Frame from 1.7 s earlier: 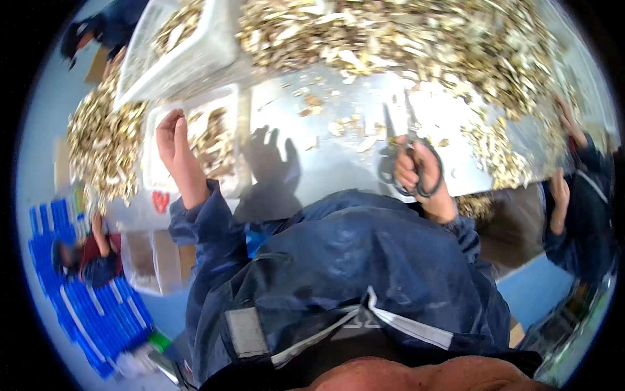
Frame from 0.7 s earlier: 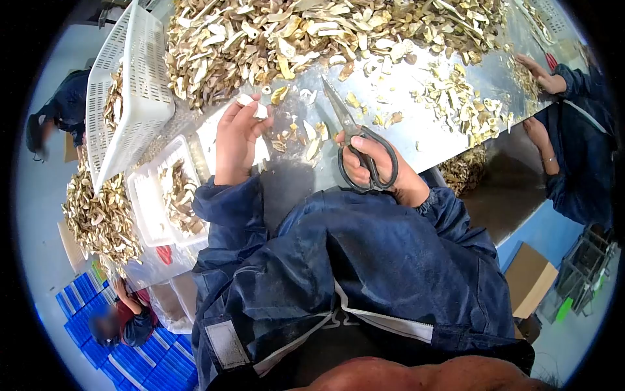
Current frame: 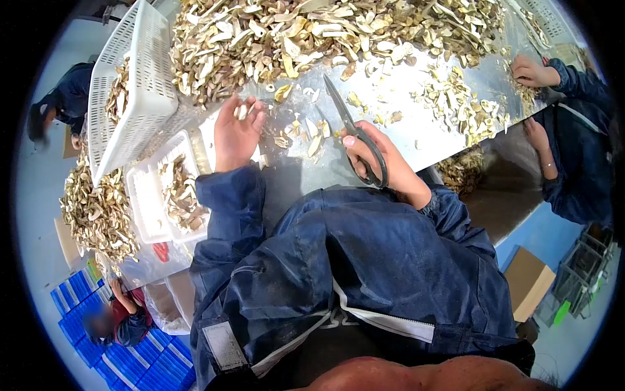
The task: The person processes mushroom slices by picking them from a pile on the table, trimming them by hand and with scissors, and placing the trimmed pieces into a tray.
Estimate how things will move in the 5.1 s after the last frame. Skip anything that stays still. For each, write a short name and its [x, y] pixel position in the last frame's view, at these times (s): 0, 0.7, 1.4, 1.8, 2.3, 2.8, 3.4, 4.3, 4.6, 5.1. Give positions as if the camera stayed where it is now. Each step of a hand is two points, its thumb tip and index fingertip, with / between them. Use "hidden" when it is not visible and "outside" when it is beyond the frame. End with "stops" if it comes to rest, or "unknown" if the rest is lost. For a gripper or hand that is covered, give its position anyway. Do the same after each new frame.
black-handled scissors: [354, 133] [361, 129] [362, 127] stops
small yellow mushroom slice: [283, 93] [249, 103] [267, 90] hidden hidden hidden hidden hidden hidden hidden
handful of small mushroom pieces: hidden hidden hidden [231, 124] [251, 91] [245, 113] [254, 94] [253, 87] [253, 85] [244, 109]
left hand: [235, 99]/[240, 100] [247, 101]/[254, 97] [264, 103]/[264, 104] [217, 104]/[229, 83] [263, 90]/[256, 88] [245, 93]/[252, 91] [271, 94]/[259, 92] [266, 74]/[252, 78] [270, 85]/[256, 84] [239, 89]/[248, 91]
right hand: [345, 139]/[342, 139] [359, 134]/[346, 135] [360, 134]/[348, 133] [360, 134]/[348, 133] [364, 134]/[351, 133] [365, 131]/[349, 131] stops

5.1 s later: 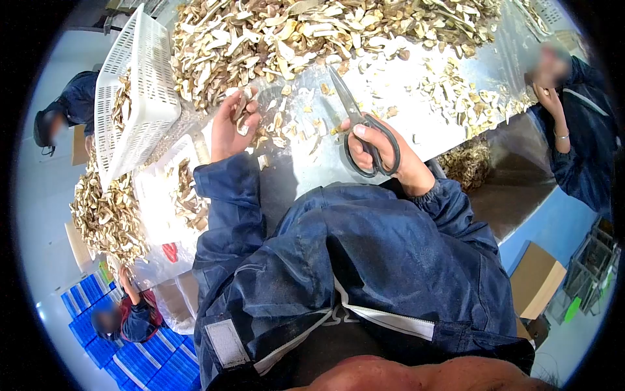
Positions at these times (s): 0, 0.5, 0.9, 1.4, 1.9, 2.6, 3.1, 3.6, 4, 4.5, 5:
handful of small mushroom pieces: [241, 112] [278, 87] [249, 114] [170, 170] hidden hidden hidden hidden hidden hidden hidden
left hand: [236, 93]/[244, 95] [289, 89]/[281, 86] [265, 117]/[261, 116] [175, 162]/[167, 160] [274, 84]/[268, 77] [251, 93]/[258, 90] [269, 100]/[260, 83] [272, 54]/[273, 62] [285, 57]/[278, 58] [259, 93]/[260, 93] [288, 92]/[281, 94]

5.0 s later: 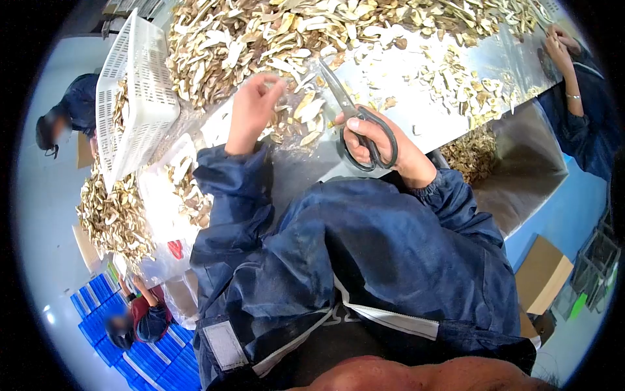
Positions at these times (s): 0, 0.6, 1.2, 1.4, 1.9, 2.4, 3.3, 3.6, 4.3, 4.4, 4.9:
black-handled scissors: [353, 115] [356, 115] [337, 141] [335, 142] [342, 113] [346, 111] [284, 163] [277, 162] [292, 141] stops
short pale mushroom slice: hidden [279, 87] [281, 98] [276, 101] [225, 100] hidden hidden hidden hidden hidden hidden
broad white mushroom slice: hidden hidden hidden hidden hidden hidden [231, 164] [188, 177] stops
left hand: [282, 86]/[275, 89] [277, 83]/[274, 89] [291, 105]/[290, 107] [290, 108]/[290, 112] [208, 92]/[216, 88] [228, 91]/[223, 95] [219, 173]/[210, 170] [176, 187]/[170, 184] [230, 112]/[223, 112] [225, 120]/[223, 122] [212, 111]/[209, 113]
right hand: [350, 120]/[337, 122] [353, 120]/[341, 122] [324, 155]/[338, 140] [324, 154]/[339, 143] [337, 117]/[334, 127] [344, 115]/[334, 119] [278, 179]/[286, 170] [270, 163]/[275, 170] [291, 144]/[294, 153] [292, 142]/[292, 147] [296, 146]/[293, 146]

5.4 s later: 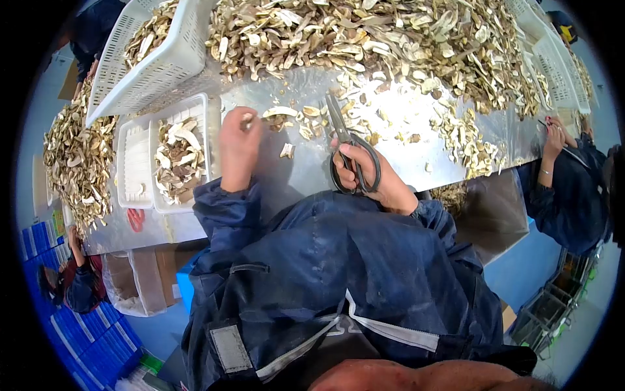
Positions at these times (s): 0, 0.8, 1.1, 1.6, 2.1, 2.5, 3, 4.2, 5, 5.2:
black-handled scissors: [345, 142] [339, 151] [333, 161] [323, 160] [318, 153] [301, 176] [306, 174] [311, 167] [309, 165] [306, 163]
long curved mushroom slice: [279, 111] [275, 107] [270, 104] [279, 125] [258, 139] [153, 161] hidden hidden hidden hidden
flat white mushroom slice: hidden hidden hidden hidden hidden hidden hidden hidden [169, 135] [195, 134]
left hand: [257, 119]/[254, 113] [264, 106]/[264, 107] [256, 114]/[255, 115] [285, 127]/[275, 120] [255, 141]/[258, 130] [160, 151]/[153, 146] [183, 153]/[177, 153] [191, 128]/[181, 131] [157, 125]/[158, 131] [179, 136]/[179, 127]
right hand: [344, 145]/[331, 144] [331, 162]/[330, 157] [320, 174]/[328, 161] [312, 169]/[321, 164] [313, 159]/[318, 162] [295, 189]/[303, 181] [298, 184]/[307, 181] [306, 176]/[312, 178] [305, 177]/[311, 173] [297, 182]/[303, 164]

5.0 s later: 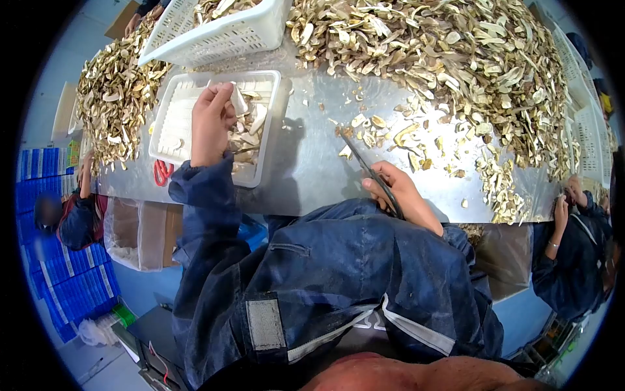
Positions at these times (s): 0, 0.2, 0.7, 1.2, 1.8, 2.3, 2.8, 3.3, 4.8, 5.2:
black-handled scissors: [369, 172] [371, 169] [366, 168] [366, 176] [358, 178] [386, 164] [396, 161] [394, 158] [403, 159] [402, 170]
flat white mushroom slice: [237, 100] [268, 108] [333, 136] [329, 144] [231, 128] hidden hidden hidden hidden hidden
large yellow mushroom slice: hidden hidden hidden hidden hidden hidden hidden [342, 87] [372, 151] [372, 151]
left hand: [228, 85]/[227, 92] [252, 104]/[252, 95] [325, 140]/[324, 131] [321, 145]/[321, 141] [239, 127]/[232, 115] [317, 53]/[303, 39] [334, 63]/[329, 56] [326, 104]/[325, 90] [343, 118]/[329, 106] [341, 119]/[337, 118]
right hand: [364, 181]/[368, 180] [359, 185]/[366, 169] [356, 182]/[364, 166] [354, 185]/[363, 175] [354, 187]/[364, 176] [380, 170]/[383, 162] [391, 169]/[392, 159] [390, 168]/[390, 158] [400, 170]/[400, 155] [393, 178]/[397, 161]

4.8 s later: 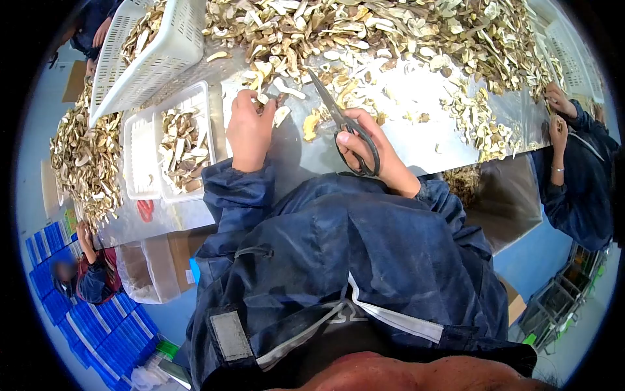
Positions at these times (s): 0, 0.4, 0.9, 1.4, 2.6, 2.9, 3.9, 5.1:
black-handled scissors: [342, 123] [344, 135] [326, 143] [328, 161] [352, 133] stops
thin pale mushroom slice: [262, 99] [272, 99] [273, 111] [290, 130] [256, 121] hidden hidden hidden
oblong white mushroom slice: [281, 115] [281, 115] [281, 115] [281, 115] [281, 115] [292, 124] hidden hidden
left hand: [273, 103]/[256, 96] [269, 105]/[266, 105] [285, 118]/[282, 119] [292, 133]/[288, 135] [253, 110]/[258, 107] [293, 130]/[284, 121] [286, 98]/[282, 88] [257, 109]/[256, 110]
right hand: [340, 137]/[340, 119] [334, 148]/[336, 127] [322, 164]/[328, 137] [337, 175]/[333, 153] [344, 145]/[339, 138] stops

